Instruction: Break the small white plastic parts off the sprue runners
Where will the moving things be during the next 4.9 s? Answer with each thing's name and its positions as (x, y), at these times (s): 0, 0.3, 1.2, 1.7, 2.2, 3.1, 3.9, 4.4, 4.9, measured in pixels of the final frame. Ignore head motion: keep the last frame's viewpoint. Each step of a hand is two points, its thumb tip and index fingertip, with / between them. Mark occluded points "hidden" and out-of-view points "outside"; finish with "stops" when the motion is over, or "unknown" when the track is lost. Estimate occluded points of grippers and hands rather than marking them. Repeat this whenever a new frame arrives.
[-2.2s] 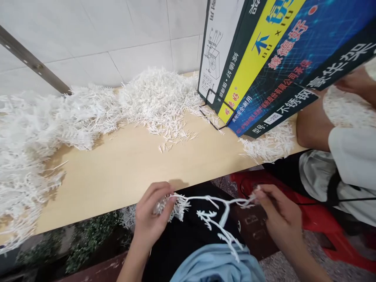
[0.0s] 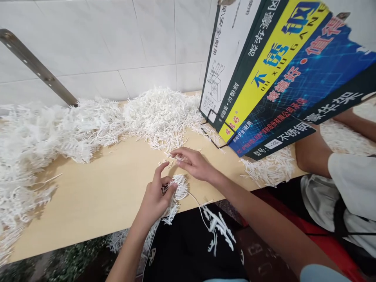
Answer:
white branched plastic sprue runner: (189, 200) (193, 194) (191, 194) (192, 197) (192, 196) (193, 204) (179, 192) (182, 192) (189, 198)
left hand: (175, 182)/(169, 163) (175, 181)/(170, 165) (175, 177)/(170, 164) (175, 178)/(174, 168) (174, 179)/(175, 169) (174, 181)/(175, 173) (159, 174)/(157, 170) (163, 172)/(159, 167) (165, 175)/(166, 172)
right hand: (177, 162)/(172, 158) (176, 167)/(177, 172) (176, 160)/(172, 155) (182, 149)/(182, 154) (186, 150)/(183, 155) unknown

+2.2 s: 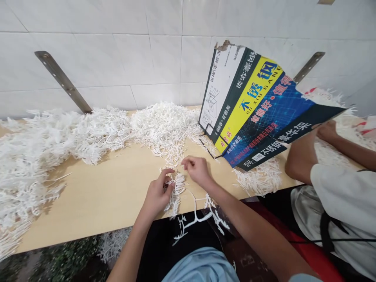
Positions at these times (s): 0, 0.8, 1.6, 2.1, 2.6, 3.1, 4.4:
white branched plastic sprue runner: (188, 201) (189, 208) (177, 197) (180, 196) (186, 202) (183, 195) (182, 194)
left hand: (174, 184)/(175, 176) (173, 186)/(174, 178) (160, 178)/(158, 175) (164, 178)/(161, 172) (165, 181)/(167, 178) (165, 177)/(164, 177) (165, 176)/(167, 176)

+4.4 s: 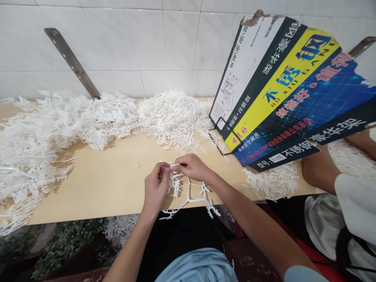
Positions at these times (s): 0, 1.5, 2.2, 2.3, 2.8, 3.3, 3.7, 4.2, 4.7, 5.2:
white branched plastic sprue runner: (186, 188) (190, 190) (170, 232) (149, 243) (185, 187) (186, 190) (189, 188) (188, 194) (185, 196) (187, 192)
left hand: (169, 168)/(171, 168) (174, 166)/(176, 173) (141, 196)/(151, 203) (133, 206)/(146, 213) (172, 173)/(168, 153) (177, 172)/(173, 153) (175, 168)/(175, 170) (176, 167)/(174, 157) (171, 164)/(171, 164) (172, 165)/(174, 167)
right hand: (172, 167)/(177, 171) (178, 164)/(178, 166) (181, 160)/(178, 160) (177, 176)/(173, 179) (183, 153)/(176, 151) (173, 167)/(170, 163) (180, 150)/(182, 154) (174, 159)/(174, 154) (172, 167)/(172, 162) (175, 164)/(173, 160)

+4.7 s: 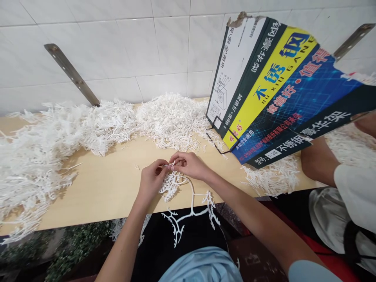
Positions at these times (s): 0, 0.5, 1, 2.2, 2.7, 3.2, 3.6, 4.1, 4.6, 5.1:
white branched plastic sprue runner: (184, 196) (186, 193) (185, 194) (179, 194) (178, 198) (178, 203) (174, 203) (171, 193) stops
left hand: (170, 166)/(170, 166) (171, 166)/(173, 168) (168, 167)/(169, 171) (164, 170)/(166, 168) (169, 171)/(173, 169) (167, 172)/(169, 175) (160, 169)/(162, 171) (153, 164)/(154, 154) (170, 170)/(169, 165) (163, 167)/(165, 169)
right hand: (170, 169)/(170, 164) (173, 165)/(172, 161) (169, 167)/(172, 169) (170, 166)/(169, 164) (174, 168)/(170, 170) (171, 176)/(172, 175) (173, 172)/(174, 174) (173, 168)/(178, 172) (173, 168)/(175, 173) (171, 172)/(178, 175)

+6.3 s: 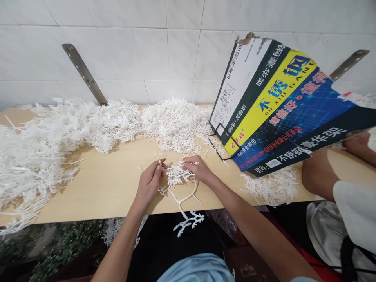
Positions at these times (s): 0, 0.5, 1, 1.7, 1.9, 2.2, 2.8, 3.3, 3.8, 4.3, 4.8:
white branched plastic sprue runner: (179, 186) (180, 191) (180, 183) (178, 194) (175, 186) (174, 190) (180, 193) (175, 192) (175, 192) (176, 192) (175, 197)
left hand: (160, 165)/(165, 162) (169, 171)/(168, 180) (159, 166)/(163, 173) (171, 174)/(168, 184) (163, 168)/(166, 175) (161, 165)/(164, 157) (178, 173)/(177, 173) (170, 170)/(165, 181) (172, 172)/(172, 163) (174, 174)/(174, 175) (173, 177)/(172, 182)
right hand: (184, 165)/(190, 170) (171, 173)/(171, 165) (183, 156)/(183, 160) (179, 164)/(179, 165) (179, 159)/(180, 161) (175, 168)/(175, 168) (174, 166)/(173, 165) (171, 168)/(171, 164) (170, 173)/(173, 171) (173, 172)/(174, 173) (170, 180)/(175, 181)

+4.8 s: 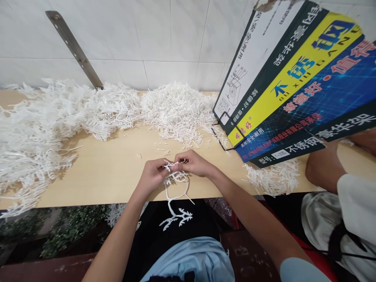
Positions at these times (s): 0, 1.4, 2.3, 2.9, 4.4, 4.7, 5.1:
white branched plastic sprue runner: (176, 186) (186, 183) (183, 172) (180, 173) (182, 173) (182, 171) (183, 170)
left hand: (174, 167)/(173, 172) (178, 169)/(170, 175) (166, 157)/(170, 149) (163, 155)/(169, 151) (177, 164)/(174, 157) (175, 160)/(174, 153) (174, 159)/(174, 156)
right hand: (171, 169)/(176, 170) (181, 168)/(186, 169) (184, 156)/(187, 161) (174, 159)/(176, 159) (176, 158)/(177, 159) (178, 154)/(178, 154) (185, 146)/(185, 147)

